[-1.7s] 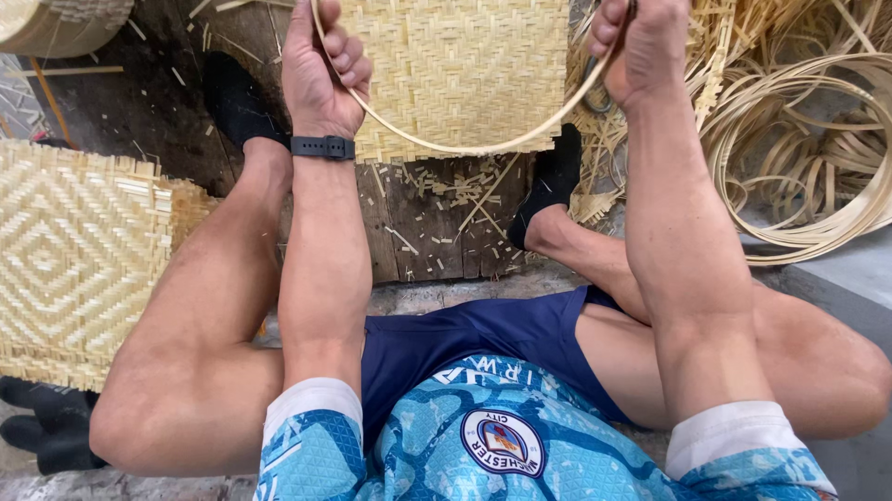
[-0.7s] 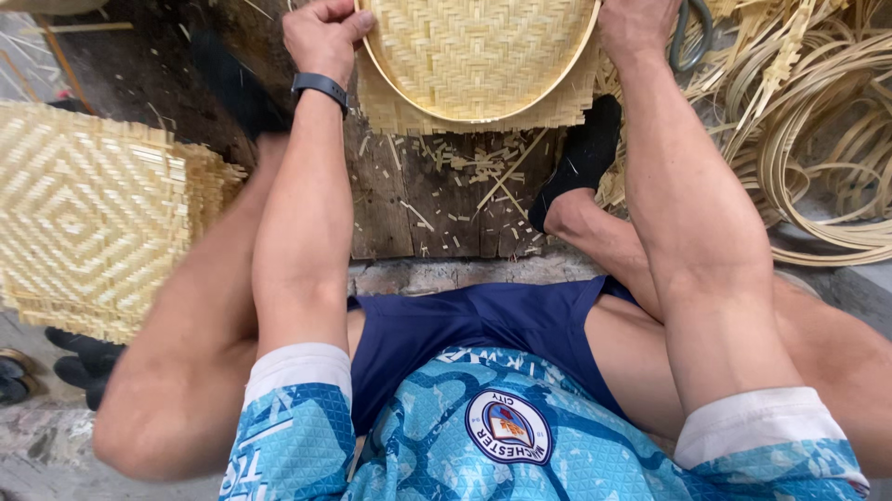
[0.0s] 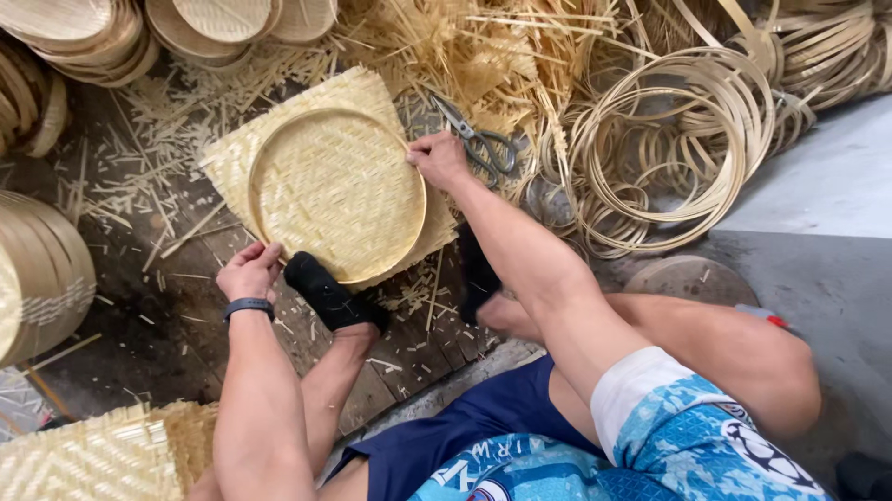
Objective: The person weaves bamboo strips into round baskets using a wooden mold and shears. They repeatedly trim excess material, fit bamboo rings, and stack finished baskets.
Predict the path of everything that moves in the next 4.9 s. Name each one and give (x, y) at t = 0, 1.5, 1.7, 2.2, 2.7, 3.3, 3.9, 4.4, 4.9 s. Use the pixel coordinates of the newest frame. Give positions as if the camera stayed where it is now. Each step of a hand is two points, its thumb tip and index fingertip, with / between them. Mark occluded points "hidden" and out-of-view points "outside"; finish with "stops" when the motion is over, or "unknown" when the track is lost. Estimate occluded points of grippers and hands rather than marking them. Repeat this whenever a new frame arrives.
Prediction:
bamboo ring: (337, 196) (352, 189) (349, 189) (346, 186) (341, 186) (330, 192) (335, 203) (338, 193) (361, 221)
woven bamboo mat: (336, 189) (355, 191) (349, 189) (347, 185) (341, 184) (330, 184) (331, 200) (334, 194) (358, 220)
round wooden mold: hidden hidden hidden hidden hidden hidden hidden (336, 179) (361, 221)
left hand: (273, 242)/(264, 241) (296, 105)/(294, 130) (301, 106)/(298, 129) (283, 107)/(288, 127) (245, 149)/(260, 180) (237, 202)/(226, 209) (237, 223)/(262, 229) (211, 210)/(221, 196) (346, 233)/(298, 227)
right hand: (409, 153)/(410, 145) (322, 101)/(328, 109) (325, 84)/(335, 97) (368, 93)/(382, 128) (374, 92)/(380, 114) (446, 75)/(464, 68) (409, 149)/(411, 159) (421, 104)/(406, 124) (360, 197)/(343, 158)

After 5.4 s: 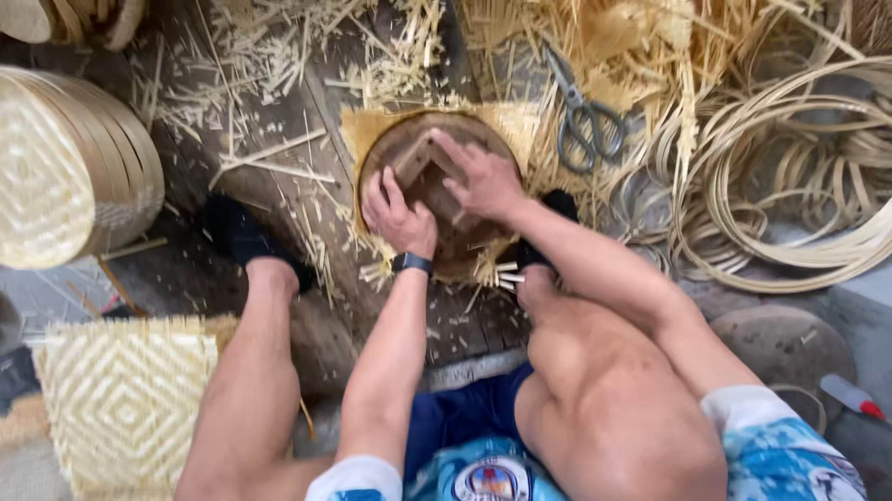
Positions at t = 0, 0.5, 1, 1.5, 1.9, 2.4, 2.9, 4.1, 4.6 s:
bamboo ring: (438, 192) (418, 183) (414, 164) (421, 173) (421, 171) (422, 175) (419, 180) (424, 188) (417, 181)
woven bamboo mat: (438, 189) (418, 181) (415, 161) (425, 171) (424, 170) (422, 175) (416, 179) (422, 187) (414, 181)
round wooden mold: (438, 192) (418, 183) (414, 164) (421, 173) (421, 171) (422, 175) (419, 180) (424, 188) (417, 181)
metal shears: (578, 111) (563, 113) (529, 154) (513, 135) (512, 130) (523, 134) (518, 127) (492, 124) (484, 110)
left hand: (418, 191)/(385, 155) (473, 185)/(424, 135) (475, 198)/(446, 141) (472, 207)/(454, 146) (464, 217)/(463, 154) (445, 232)/(472, 177) (462, 225)/(444, 167) (454, 248)/(456, 190) (469, 175)/(403, 142)
right hand: (446, 174)/(436, 120) (570, 158)/(584, 135) (536, 182)/(555, 151) (537, 154)/(554, 138) (526, 144)/(549, 129) (557, 141)/(552, 122) (539, 136)/(553, 128) (525, 135)/(532, 119) (518, 128)/(531, 112)

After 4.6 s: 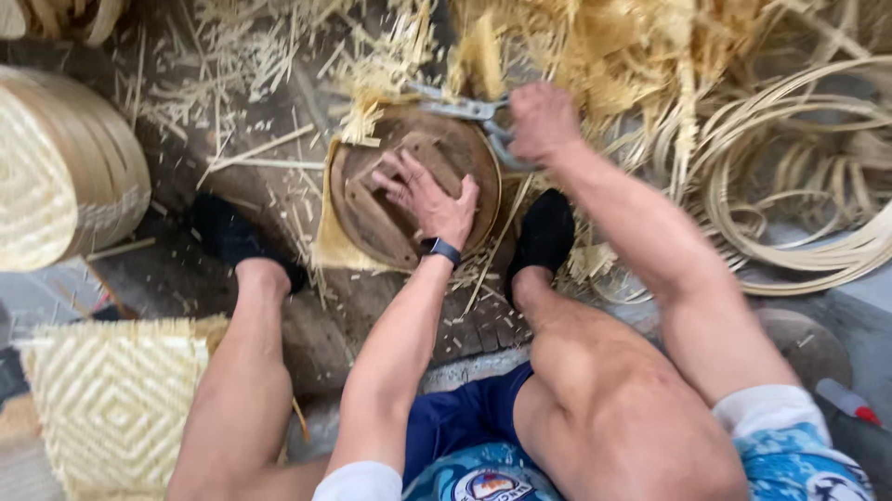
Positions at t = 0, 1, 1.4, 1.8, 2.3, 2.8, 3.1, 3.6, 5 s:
metal shears: (481, 113) (501, 114) (512, 106) (476, 125) (488, 122) (502, 114) (483, 116) (489, 119) (602, 95)
left hand: (467, 180)/(399, 149) (450, 227)/(433, 159) (447, 234)/(442, 166) (453, 171)/(387, 177) (469, 195)/(406, 167) (467, 220)/(419, 169) (467, 226)/(425, 170) (461, 248)/(438, 181) (425, 128)/(415, 142)
right hand: (516, 131)/(529, 114) (527, 121)/(540, 109) (524, 135)/(550, 97) (503, 142)/(517, 115) (519, 128)/(536, 110) (527, 121)/(540, 105) (514, 117)/(519, 98) (522, 113)/(528, 101) (606, 88)/(628, 54)

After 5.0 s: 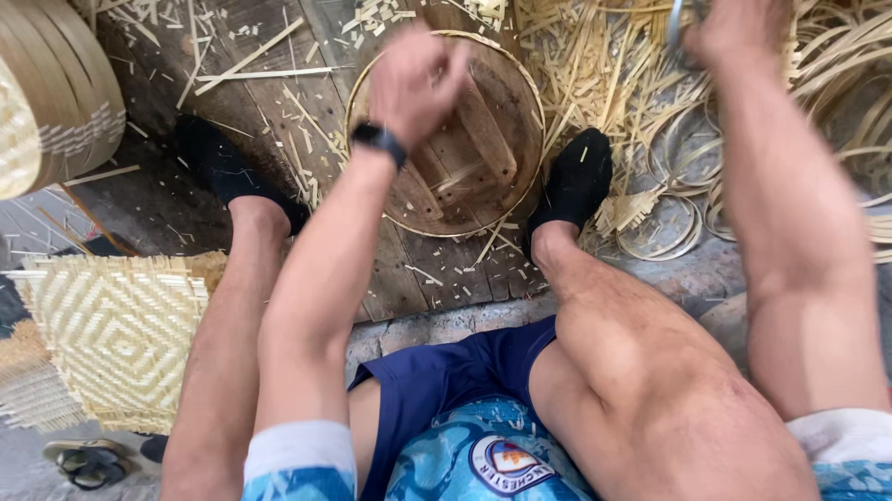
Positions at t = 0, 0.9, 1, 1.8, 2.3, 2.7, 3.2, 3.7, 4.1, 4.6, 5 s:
bamboo ring: (445, 134) (447, 131) (449, 126) (453, 124) (435, 97) (448, 113) (451, 117) (368, 82) (447, 118) (444, 67) outside
woven bamboo mat: hidden hidden hidden hidden hidden hidden (437, 112) (359, 77) (430, 108) (435, 62) outside
round wooden mold: (447, 135) (447, 131) (447, 126) (453, 124) (435, 98) (454, 106) (559, 170) (531, 140) (436, 112) stops
left hand: (464, 52)/(448, 67) (386, 43)/(367, 62) (370, 73)/(362, 71) (367, 157)/(367, 159) (444, 195)/(434, 197) (409, 187)/(401, 204) (379, 212)/(361, 163) (214, 94)/(245, 82) (458, 121)/(421, 84) (468, 193)/(490, 163) (253, 119)/(264, 78)
right hand: (691, 19)/outside (536, 135)/(553, 121) (535, 138)/(548, 126) (544, 114)/(550, 100) (538, 115)/(546, 110) (463, 148)/(483, 87) (599, 146)/(566, 113) (565, 134)/(526, 138) (562, 165)/(569, 162) (561, 155)/(568, 152) (572, 144)/(579, 156)

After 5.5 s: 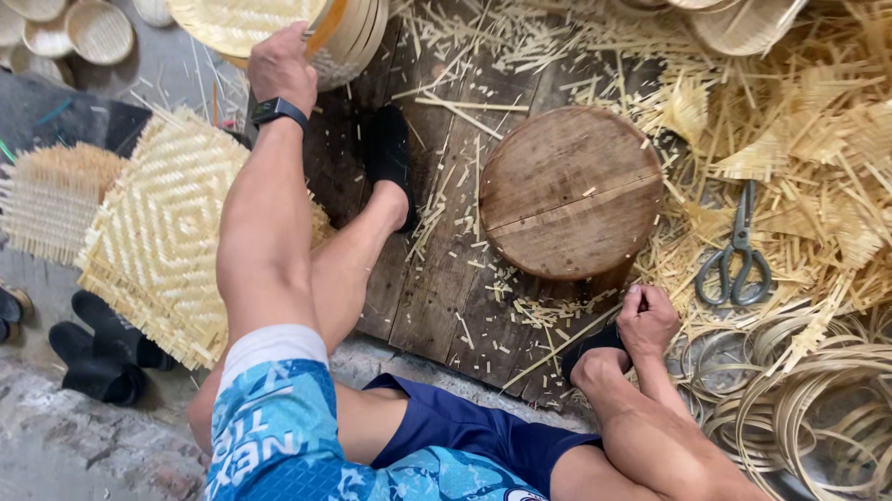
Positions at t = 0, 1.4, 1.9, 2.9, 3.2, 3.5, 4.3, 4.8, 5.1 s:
woven bamboo mat: (178, 237) (178, 237) (178, 237) (178, 237) (546, 188) (566, 235) (557, 214) (619, 249) (583, 229)
left hand: (300, 57)/(305, 23) (362, 221)/(357, 216) (380, 211)/(362, 201) (383, 201)/(379, 194) (466, 288)/(476, 276) (473, 205)/(446, 191) (484, 207)/(452, 199) (571, 305)/(570, 308) (506, 231)/(491, 230)
right hand: (634, 285)/(634, 290) (616, 295)/(615, 299) (616, 294)/(614, 299) (624, 293)/(619, 295) (682, 263)/(640, 251) (612, 254)/(618, 248) (545, 266)/(566, 219) (553, 263)/(564, 220) (555, 262)/(565, 218)

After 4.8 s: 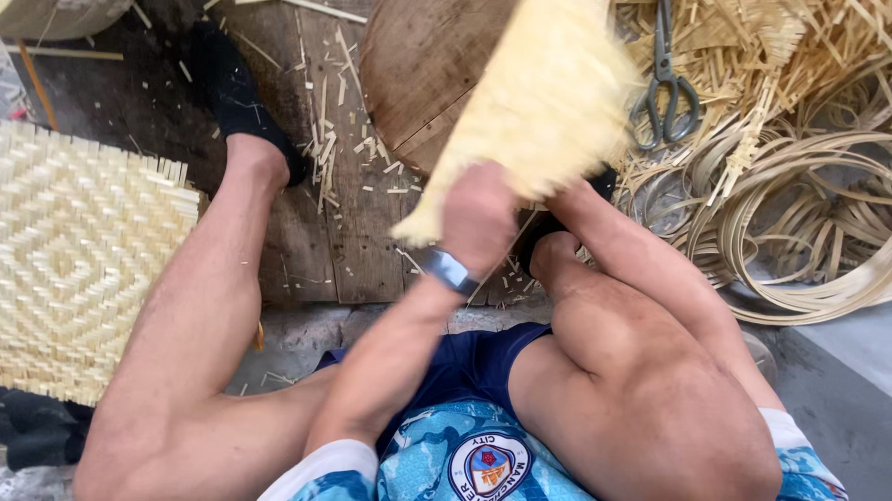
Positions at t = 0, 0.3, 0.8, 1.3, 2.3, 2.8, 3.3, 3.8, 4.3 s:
woven bamboo mat: (537, 104) (490, 90) (457, 60) (446, 73) (473, 122) stops
bamboo ring: hidden hidden hidden hidden (754, 78) (584, 152) (520, 62) (471, 83) (426, 113)
left hand: (501, 189)/(501, 192) (406, 118)/(387, 123) (375, 93)/(338, 103) (363, 98)/(343, 86) (452, 78)/(484, 23) (320, 53)/(358, 116) (297, 67)/(323, 117) (291, 98)/(293, 52) (279, 108)/(302, 93)
right hand: (477, 143)/(475, 85) (479, 141)/(476, 81) (490, 145)/(493, 87) outside outside outside/(815, 125) (824, 70)/(725, 91) (649, 57)/(645, 45) (510, 152)/(549, 102)

